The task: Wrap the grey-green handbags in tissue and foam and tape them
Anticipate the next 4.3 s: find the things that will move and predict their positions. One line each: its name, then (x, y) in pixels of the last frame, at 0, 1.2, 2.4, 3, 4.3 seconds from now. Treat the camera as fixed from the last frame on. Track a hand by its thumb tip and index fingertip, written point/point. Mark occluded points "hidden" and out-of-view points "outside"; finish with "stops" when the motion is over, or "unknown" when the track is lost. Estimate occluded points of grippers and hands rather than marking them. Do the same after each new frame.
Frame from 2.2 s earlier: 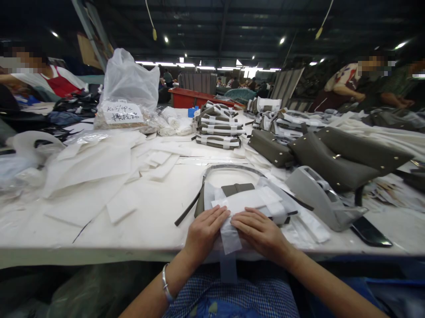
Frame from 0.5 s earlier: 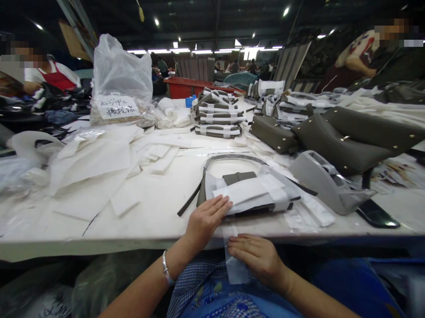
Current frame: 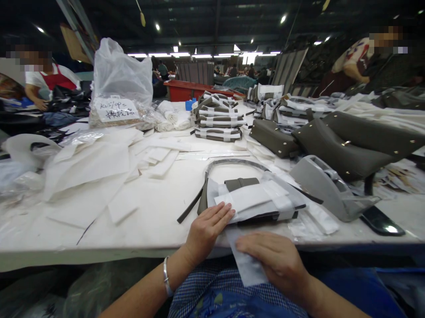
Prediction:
wide white tissue band: (244, 254) (228, 200) (229, 204) (229, 203) (225, 202)
left hand: (223, 222)/(234, 212) (219, 219)/(229, 208) (220, 219)/(231, 206) (222, 220)/(230, 206) (218, 215)/(226, 206)
right hand: (254, 249)/(237, 249) (228, 190)/(228, 184) (395, 185)/(388, 193) (389, 217)/(387, 217) (220, 196)/(224, 192)

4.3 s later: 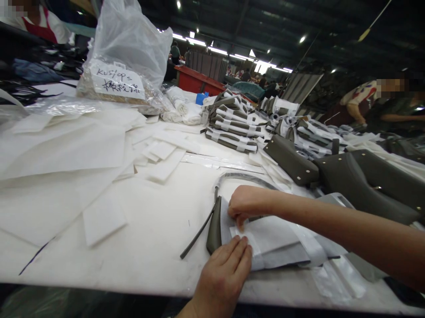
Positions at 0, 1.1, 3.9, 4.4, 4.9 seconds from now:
grey-green handbag with wrapped strap: (266, 235) (268, 238) (282, 231) (297, 275) (315, 294)
wide white tissue band: (247, 240) (247, 244) (274, 248) hidden hidden
left hand: (246, 266)/(252, 249) (240, 262)/(252, 248) (256, 203)/(245, 189) (334, 181)/(298, 195) (369, 215)/(318, 205)
right hand: (237, 225)/(241, 220) (235, 221)/(237, 218) outside/(411, 228) (339, 207)/(304, 205) (355, 217)/(307, 212)

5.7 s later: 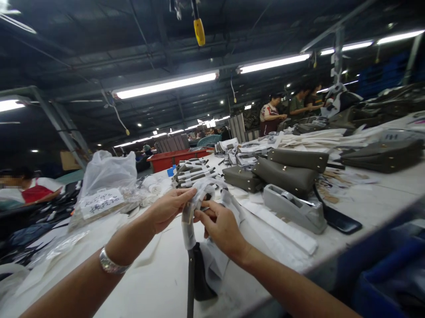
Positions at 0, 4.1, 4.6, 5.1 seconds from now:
narrow white paper strip: hidden (246, 238) (236, 252) (234, 246)
right hand: (200, 212)/(198, 211) (252, 239)/(253, 239) (245, 250)/(246, 253) (239, 242)/(245, 241)

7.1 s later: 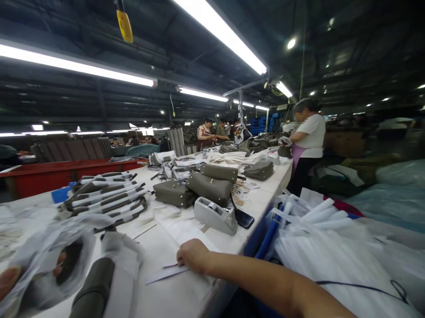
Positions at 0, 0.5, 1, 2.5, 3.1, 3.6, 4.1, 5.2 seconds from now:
grey-green handbag with wrapped strap: hidden hidden outside outside outside outside outside (102, 303)
narrow white paper strip: (173, 265) (170, 265) (167, 273) (75, 262) (40, 280) (18, 300) (29, 284) outside
right hand: (180, 264)/(181, 262) (186, 260)/(182, 262) (180, 263)/(179, 269) (51, 251)/(57, 255) (36, 258)/(45, 267) (38, 279)/(29, 280) (18, 292)/(29, 277) outside/(6, 292)

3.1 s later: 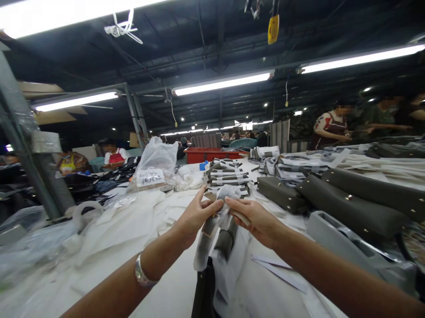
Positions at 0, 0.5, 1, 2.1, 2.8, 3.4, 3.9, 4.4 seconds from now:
grey-green handbag with wrapped strap: (220, 258) (219, 261) (218, 260) (249, 244) (232, 253) (239, 252) stops
narrow white paper strip: (223, 208) (221, 212) (222, 208) (210, 205) (215, 207) (216, 214) stops
left hand: (224, 198)/(207, 185) (222, 204)/(221, 198) (224, 210)/(218, 200) (208, 209)/(212, 202) (216, 217)/(213, 202) (221, 217)/(213, 207) unknown
right hand: (226, 197)/(225, 203) (228, 207)/(221, 206) (223, 209)/(221, 204) (212, 205)/(212, 206) (221, 209)/(216, 210) (281, 223)/(276, 218) (376, 237)/(379, 251) (419, 266)/(417, 270)

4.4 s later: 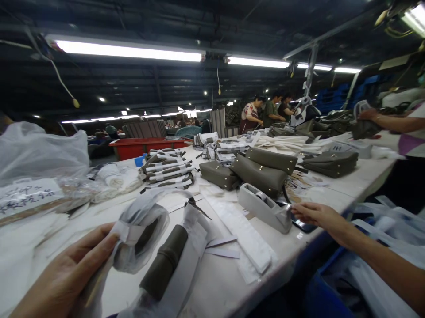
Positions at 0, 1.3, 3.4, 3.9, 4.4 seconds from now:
grey-green handbag with wrapped strap: (167, 265) (143, 308) hidden (148, 263) (141, 259)
narrow white paper strip: (126, 232) (150, 238) hidden (145, 222) hidden
left hand: (118, 231)/(123, 221) (147, 246)/(150, 237) unknown
right hand: (293, 208)/(291, 210) (152, 242)/(162, 254) unknown

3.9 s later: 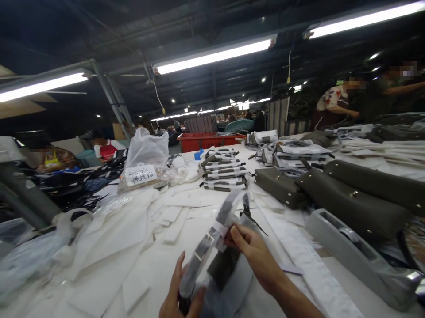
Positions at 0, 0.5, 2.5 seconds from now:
grey-green handbag with wrapped strap: (224, 269) (205, 248) (227, 230)
right hand: (233, 228)/(222, 231) (247, 242)/(246, 240) (410, 211)/(398, 213)

